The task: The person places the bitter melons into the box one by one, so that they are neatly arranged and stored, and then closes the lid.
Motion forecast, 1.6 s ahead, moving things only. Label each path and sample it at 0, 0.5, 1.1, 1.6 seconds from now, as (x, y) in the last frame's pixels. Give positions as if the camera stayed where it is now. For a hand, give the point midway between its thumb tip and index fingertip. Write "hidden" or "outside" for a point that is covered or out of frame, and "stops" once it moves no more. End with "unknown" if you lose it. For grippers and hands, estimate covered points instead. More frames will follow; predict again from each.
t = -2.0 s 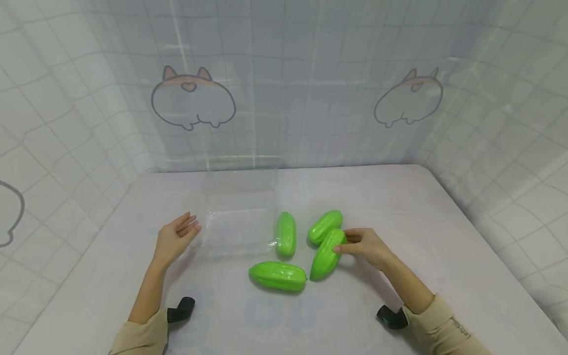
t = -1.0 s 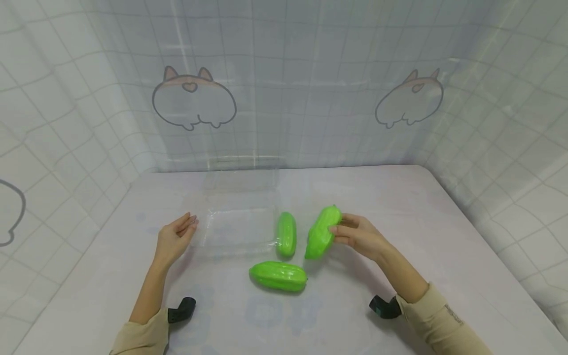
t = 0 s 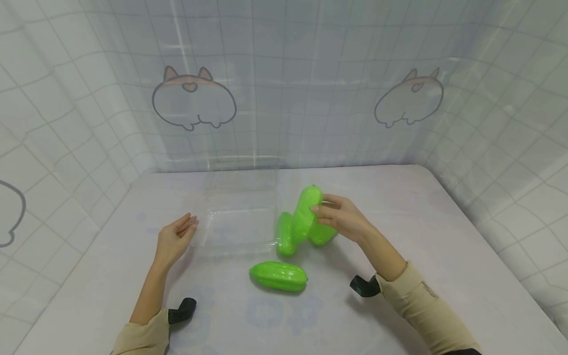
green bitter melon: (305, 214) (294, 206) (279, 200) (267, 198)
right hand: (306, 204) (294, 195) (280, 188) (266, 188)

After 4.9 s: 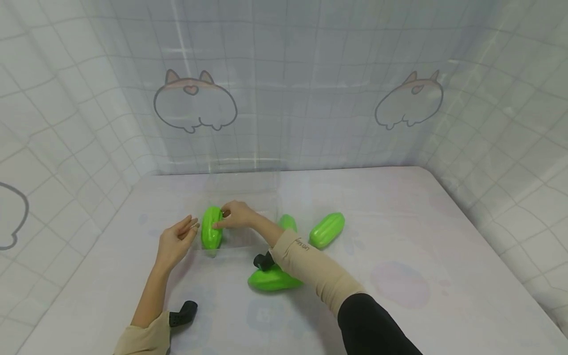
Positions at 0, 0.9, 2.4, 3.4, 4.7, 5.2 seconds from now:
right hand: (207, 221) (221, 210) (274, 205) (309, 206) (331, 216) (332, 218)

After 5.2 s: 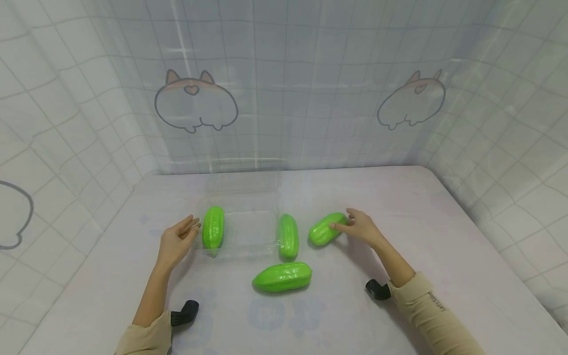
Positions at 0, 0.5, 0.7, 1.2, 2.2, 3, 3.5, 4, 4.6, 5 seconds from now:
green bitter melon: (328, 229) (324, 228) (322, 229) (320, 229) (315, 219) (309, 207) (303, 201) (293, 200) (282, 199) (272, 199)
right hand: (333, 218) (329, 219) (326, 221) (321, 226) (314, 218) (309, 205) (302, 200) (293, 198) (280, 197) (271, 196)

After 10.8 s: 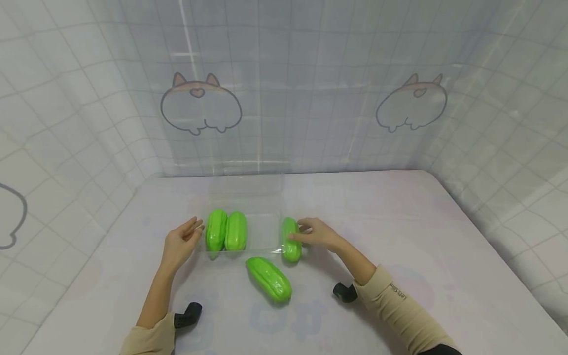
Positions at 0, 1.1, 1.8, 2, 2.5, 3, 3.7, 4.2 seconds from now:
green bitter melon: (291, 240) (299, 232) (305, 216) (302, 214) (296, 213) (285, 212) (269, 213) (263, 213)
right hand: (286, 231) (293, 224) (300, 209) (299, 207) (291, 206) (280, 204) (263, 205) (255, 205)

